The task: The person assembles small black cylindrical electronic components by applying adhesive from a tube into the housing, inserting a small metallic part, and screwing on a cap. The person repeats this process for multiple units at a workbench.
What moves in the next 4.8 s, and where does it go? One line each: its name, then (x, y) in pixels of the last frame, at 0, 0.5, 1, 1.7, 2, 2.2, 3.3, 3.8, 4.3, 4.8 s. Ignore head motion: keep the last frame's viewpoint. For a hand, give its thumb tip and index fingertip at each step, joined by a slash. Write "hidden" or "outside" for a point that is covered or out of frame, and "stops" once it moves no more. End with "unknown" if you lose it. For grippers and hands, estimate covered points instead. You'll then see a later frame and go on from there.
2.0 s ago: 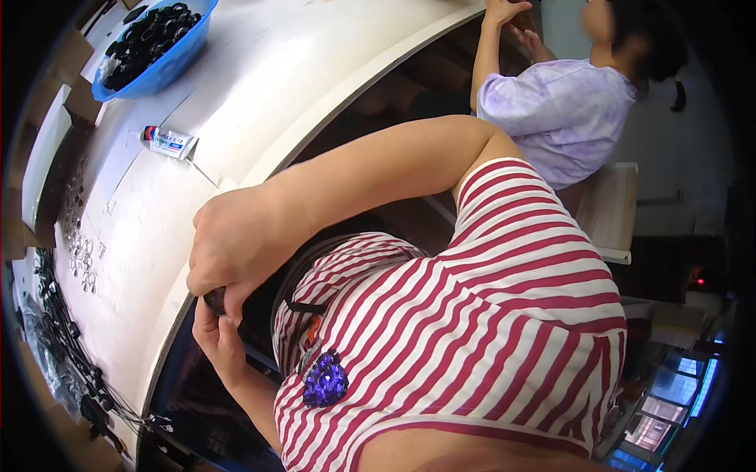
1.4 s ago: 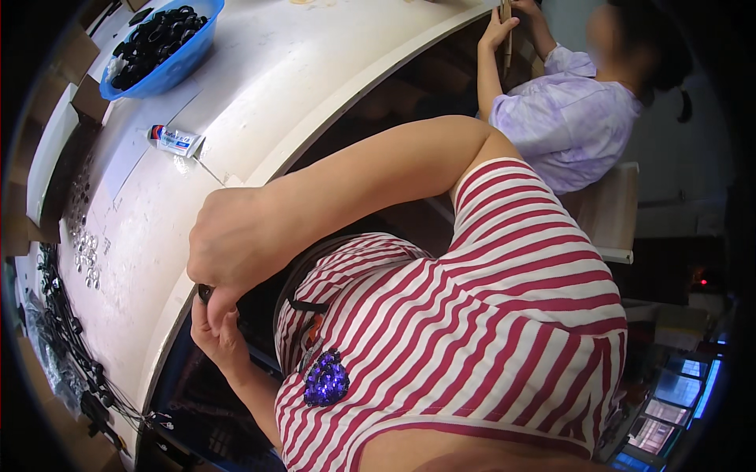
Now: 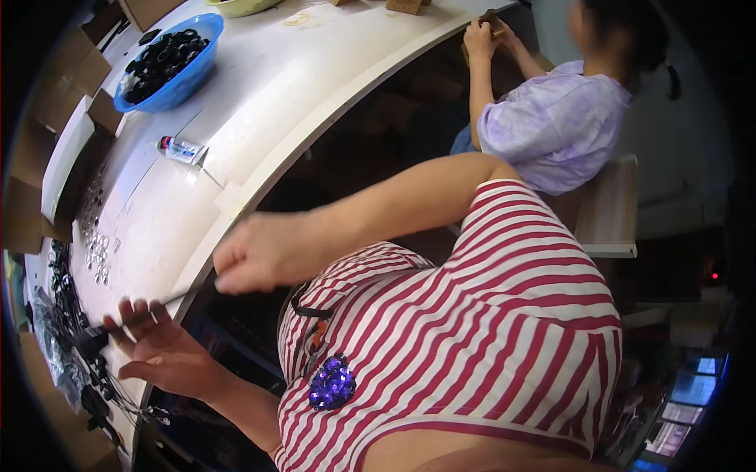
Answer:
black gooseneck lamp with cable: (151, 312) (332, 36) (328, 14) (318, 21) outside outside hidden hidden hidden hidden
black gooseneck lamp with cable: hidden hidden hidden hidden hidden hidden (63, 375) (86, 351) (91, 331) (97, 346)
black gooseneck lamp with cable: hidden hidden hidden hidden hidden hidden hidden hidden (91, 357) (62, 377)
left hand: (118, 379)/(111, 310) (159, 343)/(151, 314) (174, 370)/(167, 359) (95, 348)/(87, 362) (101, 352)/(94, 360) (102, 347)/(91, 358) (81, 389)/(78, 377) (104, 354)/(102, 353) (105, 370)/(106, 374) (65, 377)/(64, 370)

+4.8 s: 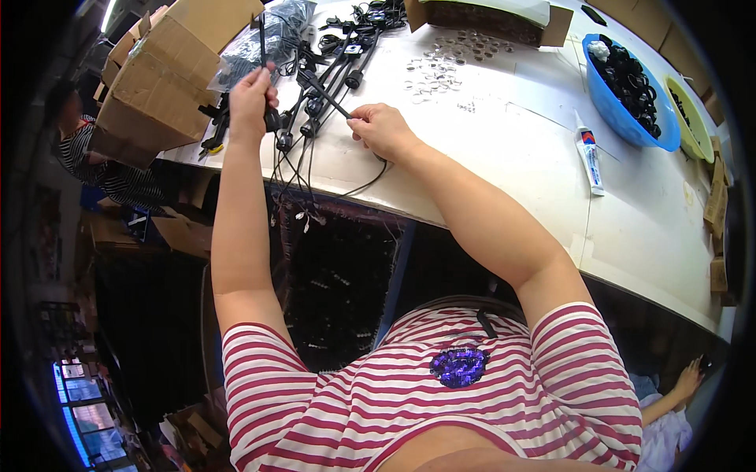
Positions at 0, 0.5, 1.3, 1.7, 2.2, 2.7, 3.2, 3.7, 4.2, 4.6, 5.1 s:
black gooseneck lamp with cable: (337, 105) (336, 97) (321, 97) (376, 91) (525, 129) (586, 204) (580, 273) (558, 229) (487, 183) (487, 183) (480, 199)
black gooseneck lamp with cable: (263, 65) (277, 56) (220, 76) (226, 71) (250, 75) (327, 88) (454, 142) (447, 108) (421, 93) (422, 81) (441, 87)
left hand: (268, 69)/(275, 66) (268, 69)/(268, 56) (225, 91)/(223, 83) (233, 95)/(232, 82) (251, 105)/(246, 88) (310, 136)/(310, 108) (421, 178)/(440, 146) (429, 134)/(441, 108) (405, 116)/(407, 100) (439, 116)/(424, 92) (447, 129)/(434, 79)
right hand: (352, 123)/(350, 125) (359, 112)/(357, 109) (367, 109)/(360, 98) (425, 114)/(423, 104) (549, 182)/(543, 167) (590, 237)/(594, 221) (597, 261)/(600, 255) (568, 218)/(572, 214) (488, 130)/(501, 131) (465, 123)/(466, 112) (497, 91)/(500, 84)

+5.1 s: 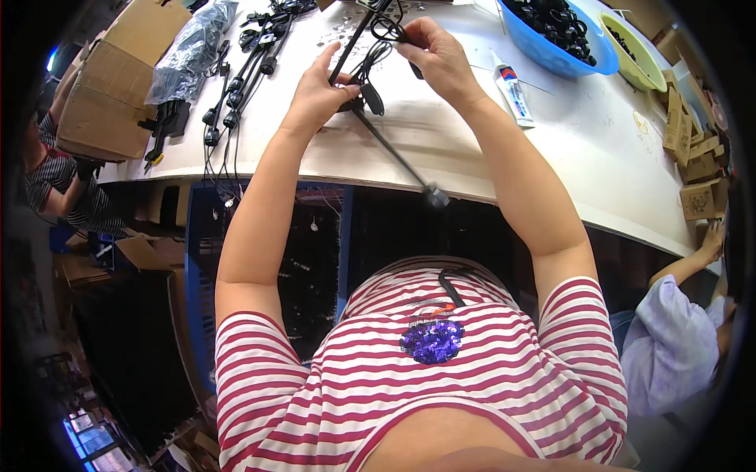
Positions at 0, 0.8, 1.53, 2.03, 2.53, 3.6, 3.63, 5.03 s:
black gooseneck lamp with cable: (391, 149) (376, 172) (400, 128) (359, 145) (407, 210) (438, 253) (439, 254) (447, 248)
black gooseneck lamp with cable: (346, 54) (245, 62) (219, 56) hidden hidden hidden hidden hidden
left hand: (357, 92)/(340, 49) (277, 69)/(264, 48) (226, 65)/(221, 54) (363, 193)/(377, 197) (312, 185)/(360, 122) (437, 253)/(439, 222) (425, 245)/(427, 218) (426, 225)/(433, 222)
right hand: (398, 45)/(402, 38) (368, 128)/(393, 102) (430, 169)/(425, 153) (396, 224)/(387, 195) (446, 256)/(449, 238) (429, 242)/(430, 233) (430, 242)/(432, 234) (449, 238)/(447, 226)

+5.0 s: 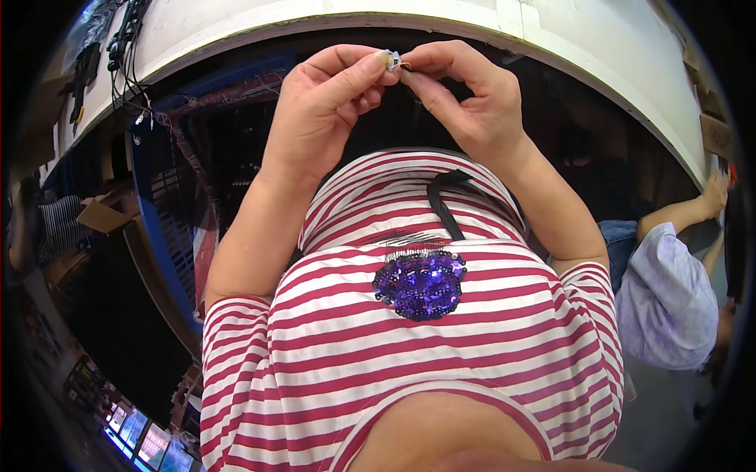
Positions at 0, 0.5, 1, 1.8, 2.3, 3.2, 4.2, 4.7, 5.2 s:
black gooseneck lamp with cable: (413, 94) (421, 103) (411, 99) (411, 112) (382, 47) outside (364, 19) (365, 21) (361, 45)
white adhesive tube: outside outside outside outside outside (408, 13) (440, 58) (553, 77) (540, 98)
left hand: (372, 60)/(385, 58) (383, 83)/(385, 80) (383, 67)/(388, 70) (385, 96)/(379, 61) (410, 61)/(418, 49) outside (431, 32)/(423, 17) (430, 60)/(429, 20) (418, 80)/(422, 41)
right hand: (414, 80)/(408, 61) (416, 84)/(413, 71) (421, 87)/(415, 74) (414, 75)/(407, 64) (443, 98)/(426, 94) outside (421, 23)/(454, 34) (504, 7)/(506, 60) (466, 33)/(473, 83)

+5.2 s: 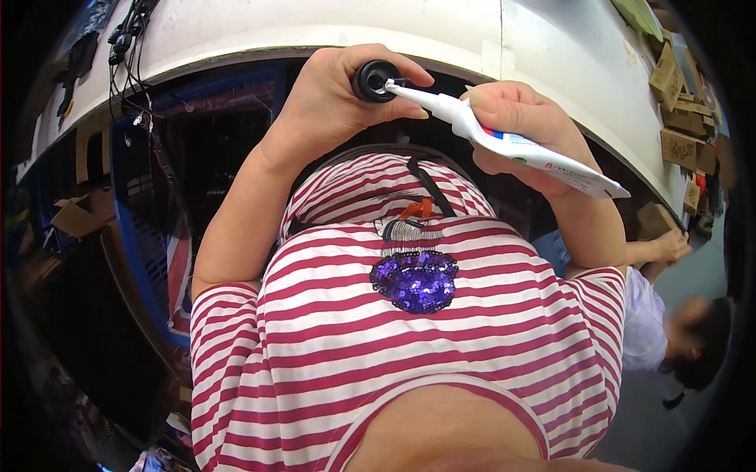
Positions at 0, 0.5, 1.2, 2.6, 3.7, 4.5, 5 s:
black gooseneck lamp with cable: (376, 83) (377, 88) (363, 64) (368, 40) (302, 24) (280, 29) (330, 25)
white adhesive tube: (514, 144) (500, 135) (493, 139) outside stops
left hand: (418, 117)/(425, 85) (415, 108)/(419, 82) (405, 83)/(407, 64) (404, 69)/(389, 1) (326, 35)/outside (263, 46)/(312, 13) (336, 47)/(352, 29)
right hand: (469, 94)/(467, 130) (452, 79)/(445, 128) (454, 79)/(440, 126) (392, 137)/(383, 103) (372, 43)/(371, 43) (358, 4)/outside outside

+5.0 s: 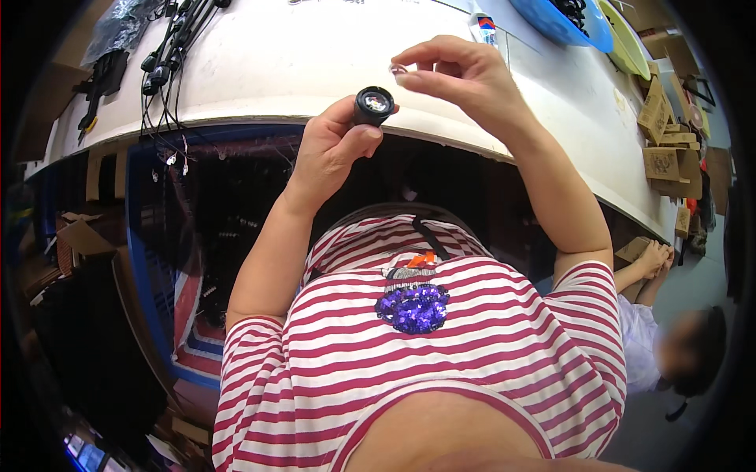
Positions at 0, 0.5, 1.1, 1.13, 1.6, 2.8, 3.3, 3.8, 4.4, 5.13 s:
black gooseneck lamp with cable: (373, 106) (423, 116) (407, 103) (406, 100) (388, 111) (391, 123) (427, 137) (436, 147) (446, 140) (482, 121)
small clear lens: (398, 71) (425, 113) (408, 98) (407, 96) (389, 105) (408, 115) hidden hidden hidden (495, 105)
black ring cap: hidden hidden (567, 15) (567, 15) (427, 77) (414, 113) (452, 131) (460, 149) (468, 137) (494, 108)
left hand: (379, 129)/(391, 111) (424, 133)/(433, 118) (421, 117)/(419, 106) (420, 116)/(419, 105) (399, 126)/(405, 113) (405, 142)/(409, 124) (439, 154)/(439, 134) (445, 169)/(449, 149) (458, 162)/(454, 136) (489, 139)/(490, 126)
right hand: (403, 84)/(397, 70) (472, 110)/(458, 73) (561, 15)/(564, 7) (564, 13)/(567, 6) (429, 77)/(418, 63) (431, 130)/(406, 91) (454, 151)/(444, 111) (470, 161)/(457, 122) (467, 149)/(480, 127) (501, 163)/(491, 137)

